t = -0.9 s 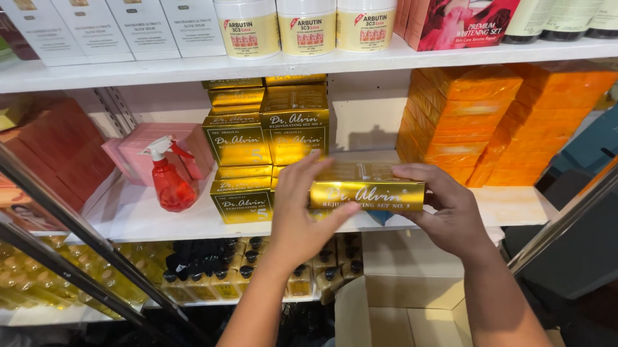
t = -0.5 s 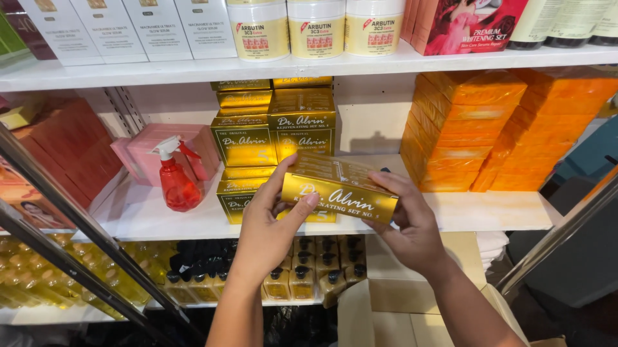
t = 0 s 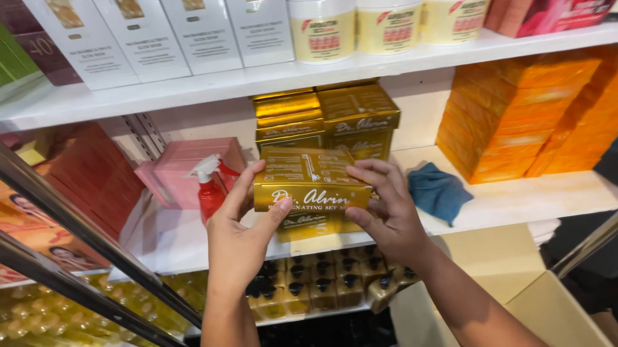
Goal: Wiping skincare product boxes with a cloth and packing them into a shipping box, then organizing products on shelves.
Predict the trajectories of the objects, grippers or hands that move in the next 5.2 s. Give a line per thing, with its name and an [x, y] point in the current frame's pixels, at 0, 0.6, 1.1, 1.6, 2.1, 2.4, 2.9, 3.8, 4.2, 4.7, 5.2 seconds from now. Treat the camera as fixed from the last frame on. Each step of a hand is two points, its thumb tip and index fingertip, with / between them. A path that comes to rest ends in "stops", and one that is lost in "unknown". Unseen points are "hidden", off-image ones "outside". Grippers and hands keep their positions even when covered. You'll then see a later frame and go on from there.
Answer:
gold Dr. Alvin rejuvenating set box: [311, 181] [277, 146] [291, 130] stops
left hand: [288, 202]/[265, 162] [235, 167]/[216, 138] [254, 149]/[232, 119] [253, 146]/[229, 119] [261, 171]/[246, 138] [267, 175]/[255, 140] [266, 174]/[254, 139] [251, 95]/[207, 38] [231, 6]/outside outside outside
right hand: [349, 210]/[350, 172] [278, 165]/[277, 135] [287, 144]/[281, 123] [284, 170]/[280, 138] [282, 167]/[290, 135] [286, 160]/[298, 126] [286, 162]/[297, 128] [257, 95]/[246, 54] outside outside outside

